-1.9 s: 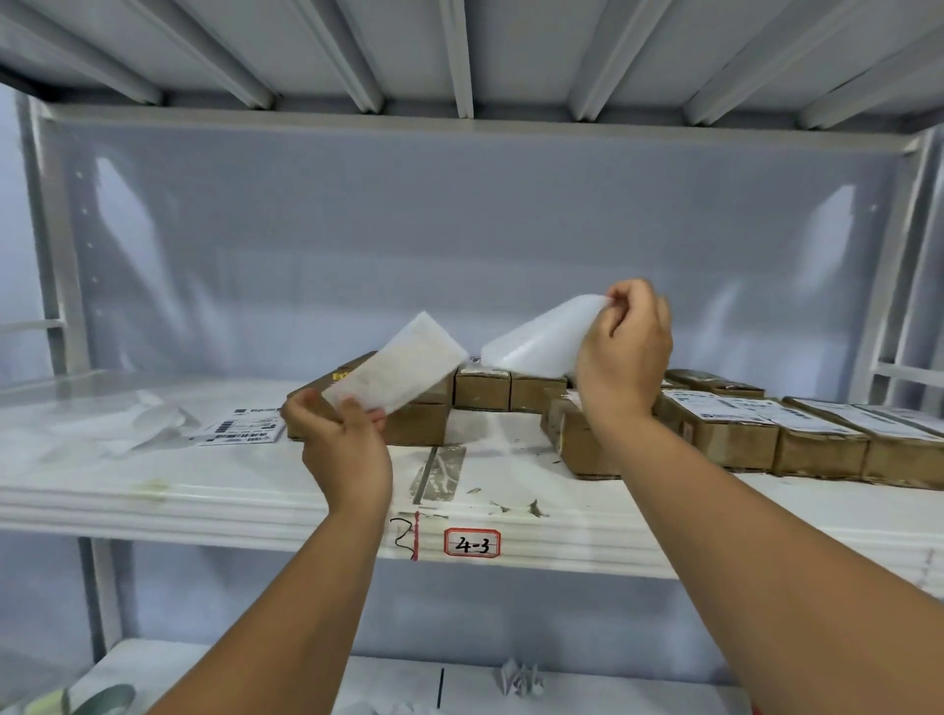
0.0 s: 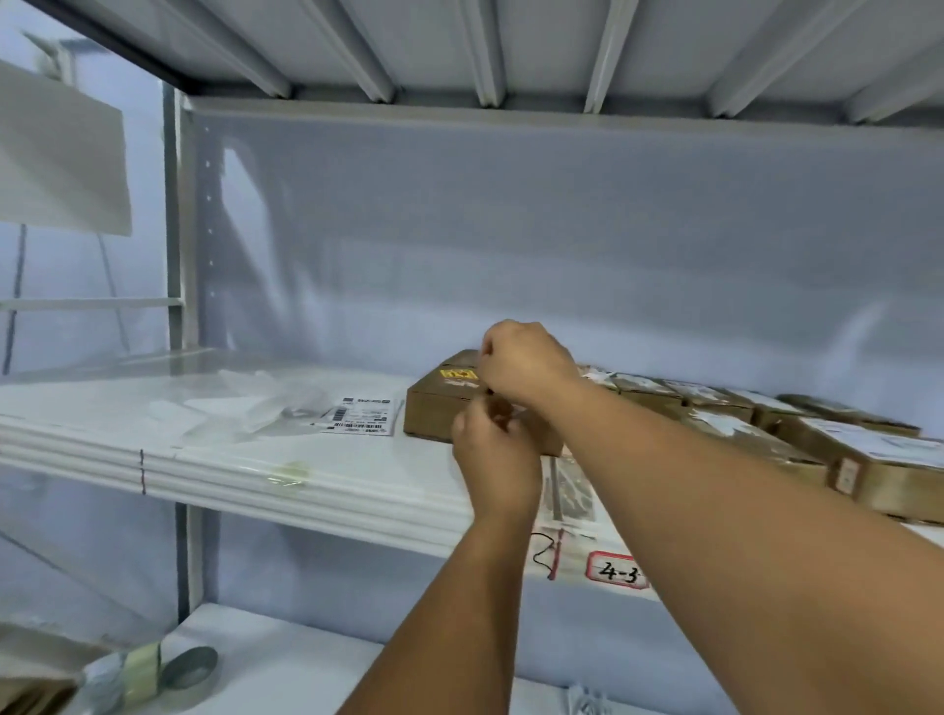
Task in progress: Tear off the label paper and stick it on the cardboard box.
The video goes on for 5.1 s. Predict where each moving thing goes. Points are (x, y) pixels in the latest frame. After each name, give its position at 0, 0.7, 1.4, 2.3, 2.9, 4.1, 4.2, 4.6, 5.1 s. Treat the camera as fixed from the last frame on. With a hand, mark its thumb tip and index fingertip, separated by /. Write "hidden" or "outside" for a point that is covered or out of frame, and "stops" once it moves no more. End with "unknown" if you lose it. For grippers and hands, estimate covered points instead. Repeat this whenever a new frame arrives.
white printed shipping label: hidden (744, 458) (746, 387) (754, 391) (748, 405) (736, 408) (735, 412) stops
left hand: (503, 410)/(516, 405) (739, 381)/(698, 346) (708, 409)/(680, 375) (736, 405)/(731, 375) (729, 413)/(748, 417) (743, 434)/(741, 436) (744, 437)/(740, 436) (748, 438)/(736, 419) (742, 437)/(715, 430)
right hand: (495, 361)/(487, 360) (732, 432)/(701, 413) (777, 392)/(782, 376) (757, 412)/(748, 399) (760, 417)/(755, 403) (752, 417)/(738, 408) (753, 417)/(739, 407) (753, 424)/(735, 414) (759, 426)/(741, 419)

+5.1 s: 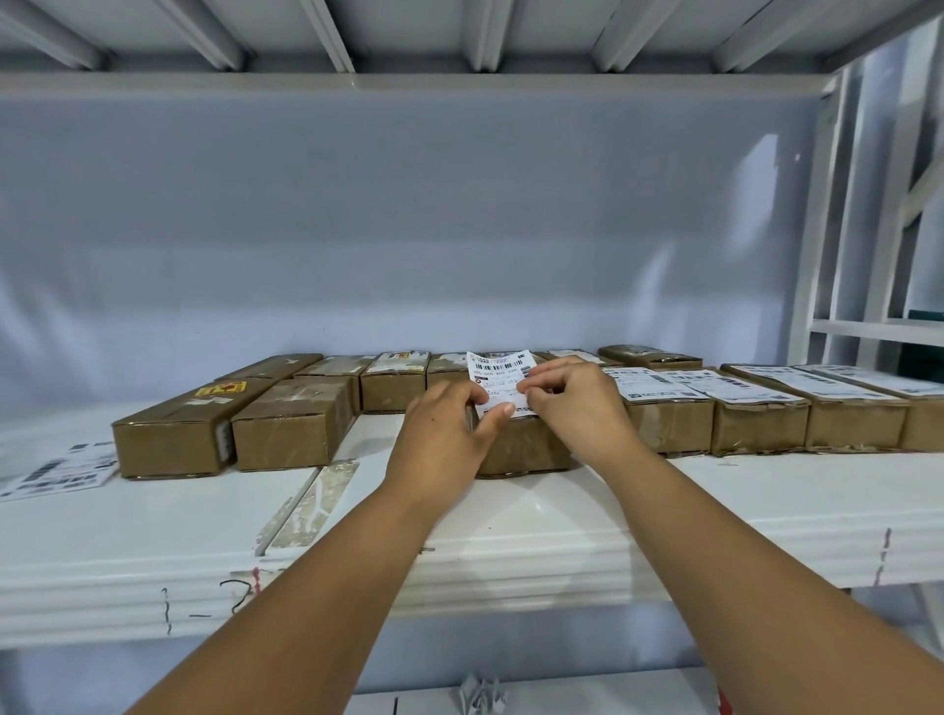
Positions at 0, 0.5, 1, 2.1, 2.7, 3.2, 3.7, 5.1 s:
white printed shipping label: (503, 382) (507, 369) (511, 351) (521, 361) (513, 372) (515, 376) (514, 395) (491, 411)
small taped cardboard box: (522, 439) (522, 439) (522, 439) (538, 440) (532, 442) (535, 440) (531, 438) (497, 443)
left hand: (505, 404)/(488, 400) (512, 404)/(476, 362) (519, 415)/(468, 353) (533, 427)/(495, 380) (542, 442)/(498, 365) (541, 442)/(528, 392) (541, 444)/(530, 393) (465, 389)/(465, 383)
right hand: (530, 388)/(516, 383) (525, 373)/(530, 319) (534, 370)/(526, 346) (541, 362)/(534, 355) (542, 388)/(526, 365) (542, 393)/(533, 358) (541, 390)/(523, 383) (507, 399)/(499, 394)

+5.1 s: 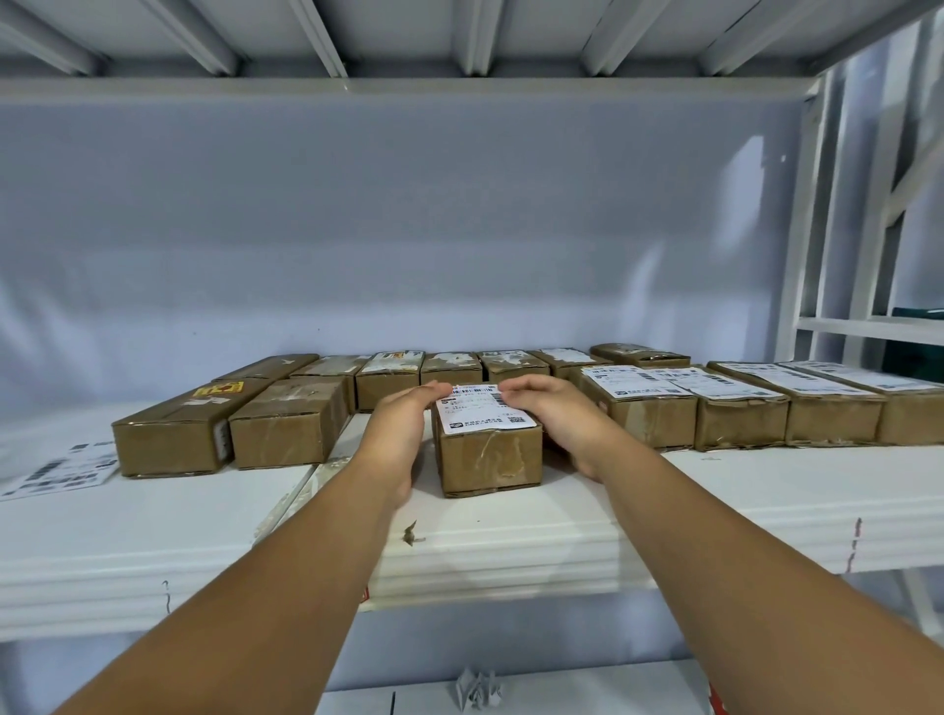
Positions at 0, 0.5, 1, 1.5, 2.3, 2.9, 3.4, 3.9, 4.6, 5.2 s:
white printed shipping label: (481, 408) (482, 410) (489, 401) (522, 392) (549, 387) (557, 384) (537, 379) (558, 385) stops
small taped cardboard box: (485, 439) (486, 439) (495, 431) (525, 422) (550, 414) (557, 412) (534, 411) (565, 412) stops
white printed shipping label: (63, 470) (63, 470) (63, 470) (63, 470) (63, 470) (63, 470) (63, 470) (63, 470) (63, 470) (82, 455)
left hand: (456, 387)/(456, 381) (432, 385)/(438, 382) (528, 432)/(469, 364) (508, 432)/(477, 389) (507, 471)/(518, 422) (534, 465)/(529, 403) (476, 431)/(480, 399) (180, 477)/(191, 464) (115, 472)/(75, 493) (38, 453)/(38, 455)
right hand: (498, 397)/(490, 392) (500, 399)/(495, 382) (516, 346)/(509, 380) (531, 421)/(543, 405) (578, 401)/(571, 376) (582, 400)/(583, 378) (548, 417)/(528, 404) (245, 487)/(236, 484) (139, 475)/(132, 488) (145, 465)/(124, 471)

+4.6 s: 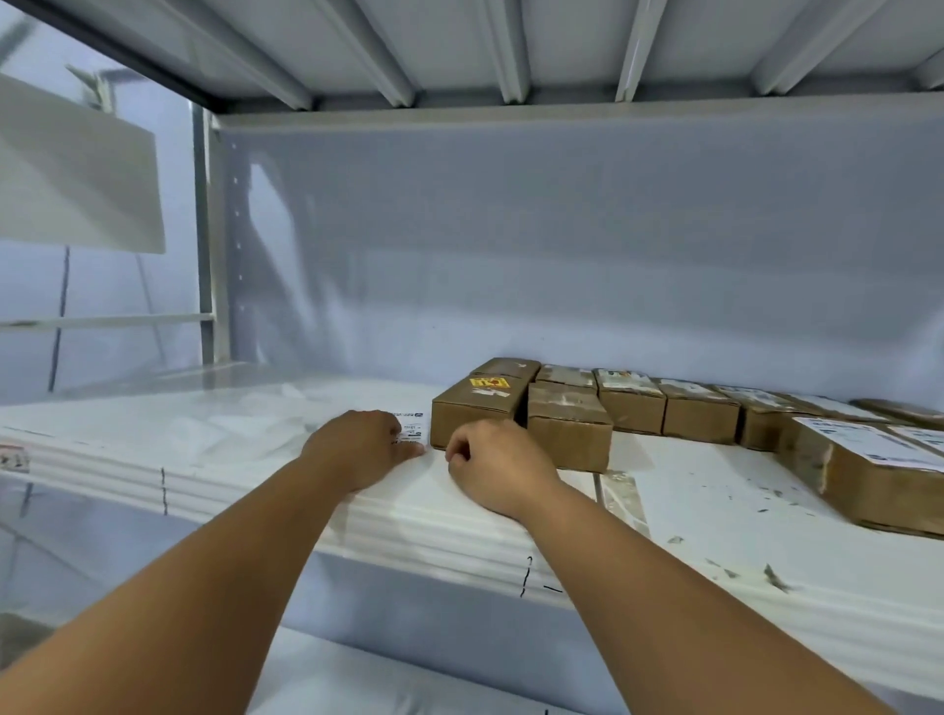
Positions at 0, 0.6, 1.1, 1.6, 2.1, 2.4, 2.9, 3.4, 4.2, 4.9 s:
white printed shipping label: (409, 427) (413, 423) (412, 355) (699, 399) (730, 418) (717, 405) (702, 406) stops
left hand: (424, 442)/(392, 452) (382, 415)/(384, 416) (368, 395)/(392, 349) (664, 403)/(656, 373) (653, 460)/(669, 453) (640, 453)/(652, 441) (637, 443)/(644, 425) (639, 444)/(647, 433) stops
right hand: (459, 450)/(446, 460) (466, 443)/(444, 444) (455, 402)/(456, 430) (686, 414)/(673, 392) (759, 444)/(750, 438) (753, 468)/(744, 454) (742, 475)/(727, 453) (746, 470)/(733, 456) (748, 457)/(741, 452) (745, 471)/(737, 458)

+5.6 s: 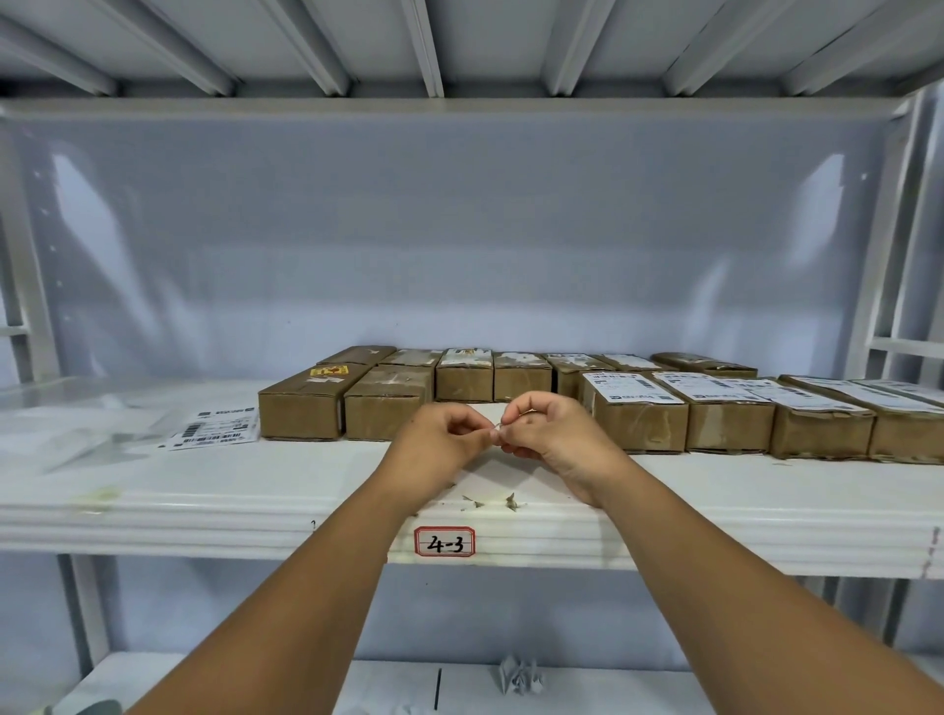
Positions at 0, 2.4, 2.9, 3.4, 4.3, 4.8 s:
white printed shipping label: (496, 432) hidden hidden (428, 395) (488, 463) (515, 426)
white label backing paper: hidden (109, 342) (145, 397) (210, 410) stops
right hand: (492, 437)/(502, 423) (144, 356)/(115, 346) (153, 424)/(149, 369) (403, 308)/(385, 313) (486, 431)/(478, 403) (520, 412)/(518, 388)

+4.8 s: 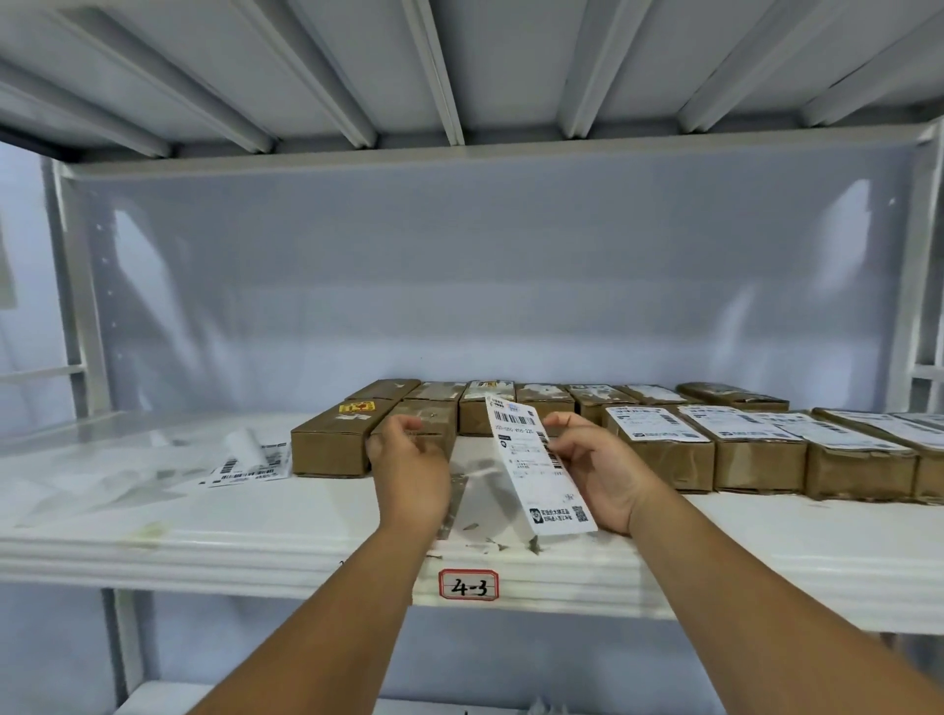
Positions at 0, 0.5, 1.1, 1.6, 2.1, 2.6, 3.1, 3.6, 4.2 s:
white printed shipping label: (537, 466) (539, 445) (546, 430) (553, 416) (539, 405) (535, 415) (529, 411) (526, 418) (527, 421)
small taped cardboard box: (423, 420) (425, 435) (494, 451) (528, 483) (528, 491) stops
left hand: (420, 439)/(423, 418) (457, 462)/(418, 421) (527, 470)/(489, 426) (535, 440)/(525, 438) (475, 390)/(512, 415) (500, 408)/(519, 430) (502, 434)/(519, 449) (502, 435)/(514, 452) (513, 442)/(516, 449)
right hand: (542, 452)/(540, 429) (553, 435)/(551, 416) (558, 423)/(550, 404) (576, 417)/(568, 393) (570, 413)/(569, 394) (559, 420)/(552, 399) (555, 420)/(543, 391) (554, 431)/(537, 402) (553, 435)/(539, 404)

